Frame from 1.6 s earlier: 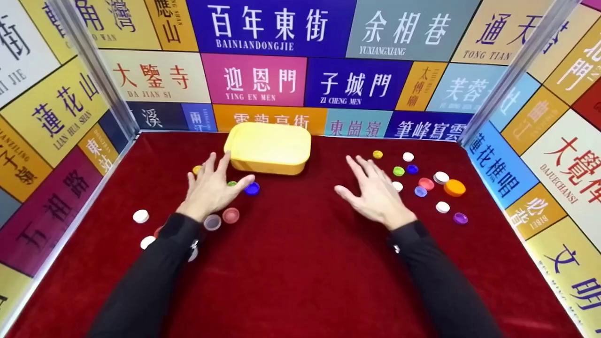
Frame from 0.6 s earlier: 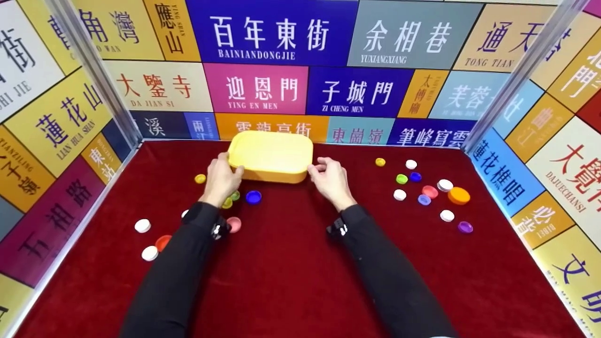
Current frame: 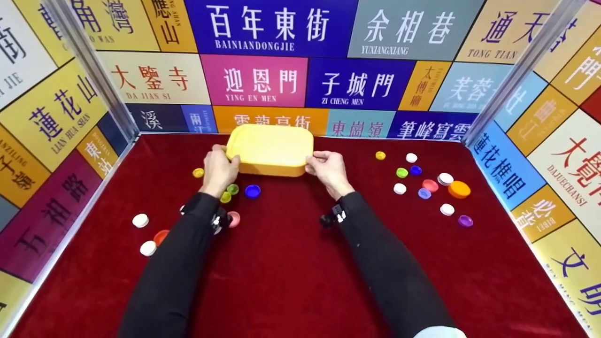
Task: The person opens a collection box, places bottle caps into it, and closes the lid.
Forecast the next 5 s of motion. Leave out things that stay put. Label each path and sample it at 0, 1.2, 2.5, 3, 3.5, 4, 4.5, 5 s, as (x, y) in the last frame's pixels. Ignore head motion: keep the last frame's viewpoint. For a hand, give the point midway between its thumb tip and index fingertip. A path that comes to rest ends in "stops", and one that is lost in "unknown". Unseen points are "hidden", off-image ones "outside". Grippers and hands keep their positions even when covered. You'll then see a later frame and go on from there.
yellow plastic box: (270, 159) (295, 169) (312, 195) (315, 208) (316, 221) (319, 226) stops
yellow plastic lid: (270, 146) (295, 157) (312, 183) (315, 198) (316, 210) (319, 216) stops
left hand: (238, 149) (267, 169) (276, 190) (279, 204) (280, 217) stops
right hand: (315, 153) (343, 163) (362, 189) (366, 198) (368, 207) (371, 208) (374, 200) (349, 225)

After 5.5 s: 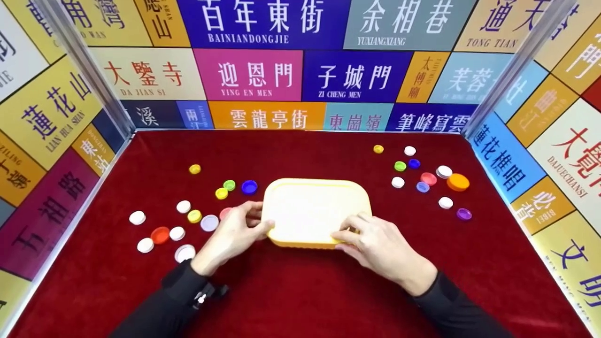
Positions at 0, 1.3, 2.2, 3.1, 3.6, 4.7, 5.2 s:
yellow plastic lid: (316, 211) (317, 205) (321, 186) (344, 134) (336, 152) (334, 158) (334, 158)
right hand: (340, 238) (341, 223) (364, 190) (373, 145) (364, 154) (367, 168) (384, 160)

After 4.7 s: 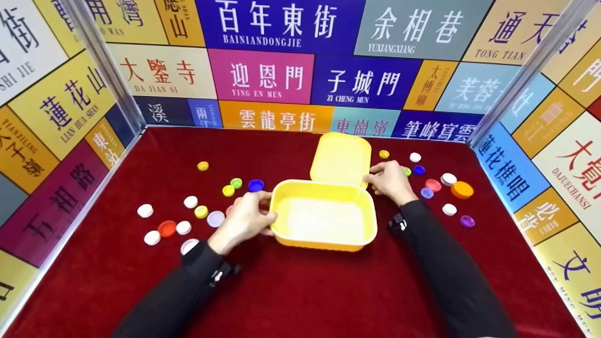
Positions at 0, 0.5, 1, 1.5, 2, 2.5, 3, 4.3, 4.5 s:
light blue bottle cap: (427, 192) (427, 192) (427, 192) (427, 192) (427, 192) (427, 192) (424, 195) (405, 182) (399, 181)
right hand: (372, 172) (390, 165) (412, 179) (420, 189) (424, 188) (426, 189) (425, 190) (405, 175) (398, 174)

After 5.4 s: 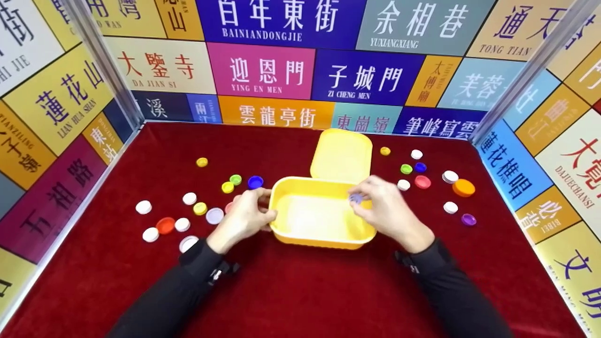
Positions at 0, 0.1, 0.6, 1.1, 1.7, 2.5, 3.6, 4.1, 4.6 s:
light blue bottle cap: (356, 198) (351, 206) (341, 221) stops
right hand: (355, 196) (349, 203) (343, 215) (343, 213) (347, 208) (382, 173) (396, 186) (397, 189) (392, 182)

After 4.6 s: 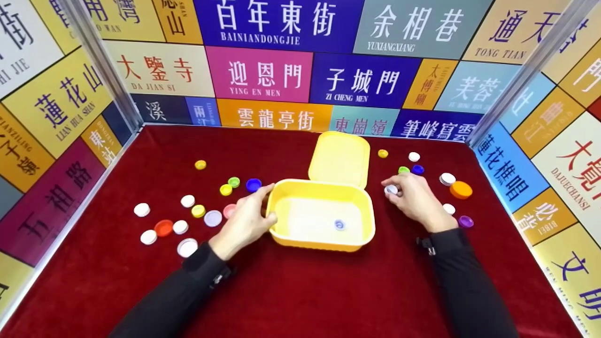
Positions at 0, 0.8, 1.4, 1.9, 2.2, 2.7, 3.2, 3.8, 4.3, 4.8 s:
white bottle cap: (391, 190) (362, 194) (346, 213) (339, 224) stops
right hand: (389, 184) (361, 190) (344, 212) (344, 213) (345, 212) (345, 210) (351, 200) (364, 184) (388, 172) (415, 168)

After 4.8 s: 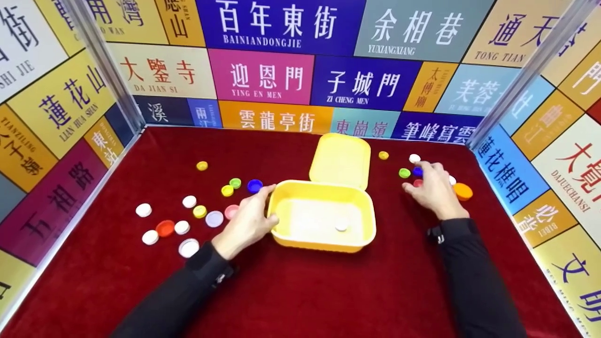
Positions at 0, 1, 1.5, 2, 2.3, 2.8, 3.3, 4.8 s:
pinkish-red bottle cap: (418, 184) (419, 185) (415, 188) (410, 182) (404, 180) (379, 179) (358, 189) (348, 216)
right hand: (415, 170) (421, 179) (416, 182) (409, 176) (402, 173) (378, 173) (356, 186) (349, 201)

